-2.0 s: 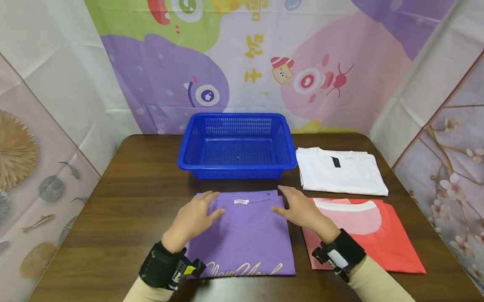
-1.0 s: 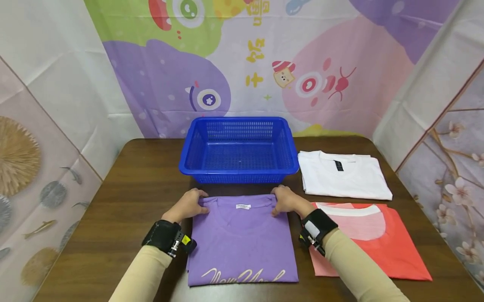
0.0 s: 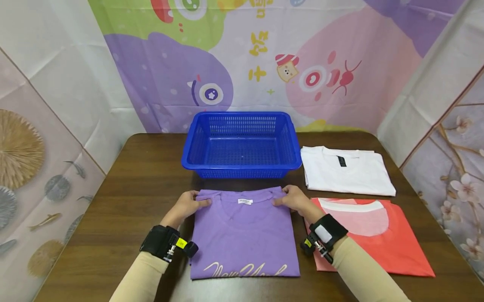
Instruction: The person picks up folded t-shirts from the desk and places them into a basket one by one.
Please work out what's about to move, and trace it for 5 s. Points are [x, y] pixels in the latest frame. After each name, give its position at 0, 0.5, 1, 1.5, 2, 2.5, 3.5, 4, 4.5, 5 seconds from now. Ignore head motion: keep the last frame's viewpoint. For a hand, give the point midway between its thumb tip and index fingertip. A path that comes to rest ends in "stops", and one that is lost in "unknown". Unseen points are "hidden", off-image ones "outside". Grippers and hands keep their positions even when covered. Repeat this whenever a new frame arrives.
folded purple t-shirt: [244, 232] [244, 232] [245, 232] [245, 232] [245, 232] [246, 225] [244, 186] [244, 155] [245, 133] [245, 122]
left hand: [207, 198] [206, 212] [209, 217] [208, 216] [205, 214] [204, 209] [201, 171] [199, 144] [202, 122] [204, 112]
right hand: [273, 197] [274, 206] [274, 207] [273, 205] [274, 202] [277, 197] [283, 162] [284, 136] [286, 115] [284, 106]

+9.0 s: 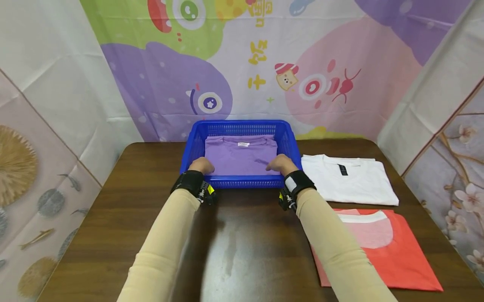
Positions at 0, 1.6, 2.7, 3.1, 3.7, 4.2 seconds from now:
right hand: [267, 166] [272, 171] [255, 164] [262, 152] [299, 154] [344, 179]

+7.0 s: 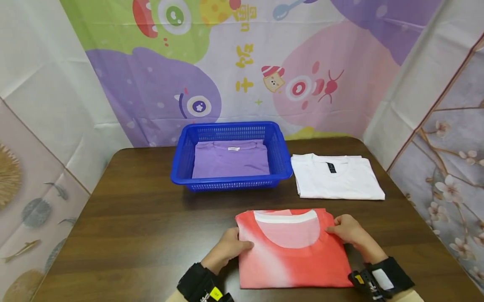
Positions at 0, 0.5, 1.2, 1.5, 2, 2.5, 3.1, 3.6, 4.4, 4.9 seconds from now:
folded red and white t-shirt: [292, 247] [256, 253] [256, 253] [255, 252] [253, 249] [253, 248] [253, 250] [253, 248] [246, 228] [243, 214]
left hand: [249, 237] [216, 244] [219, 225] [219, 222] [217, 226] [215, 234] [214, 235] [213, 234] [207, 214] [204, 199]
right hand: [325, 226] [292, 228] [282, 222] [279, 218] [280, 221] [283, 226] [283, 226] [284, 225] [281, 206] [280, 193]

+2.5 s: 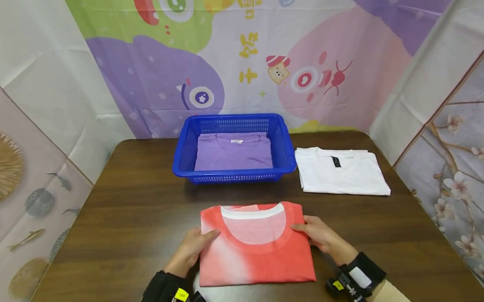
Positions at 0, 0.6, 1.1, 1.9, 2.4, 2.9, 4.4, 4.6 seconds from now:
folded red and white t-shirt: [256, 243] [255, 245] [254, 242] [249, 221] [247, 206] [243, 186] [236, 134] hidden
left hand: [217, 227] [216, 228] [215, 227] [209, 208] [206, 193] [203, 175] [200, 124] unknown
right hand: [285, 221] [286, 221] [286, 220] [284, 201] [283, 188] [282, 170] [270, 119] unknown

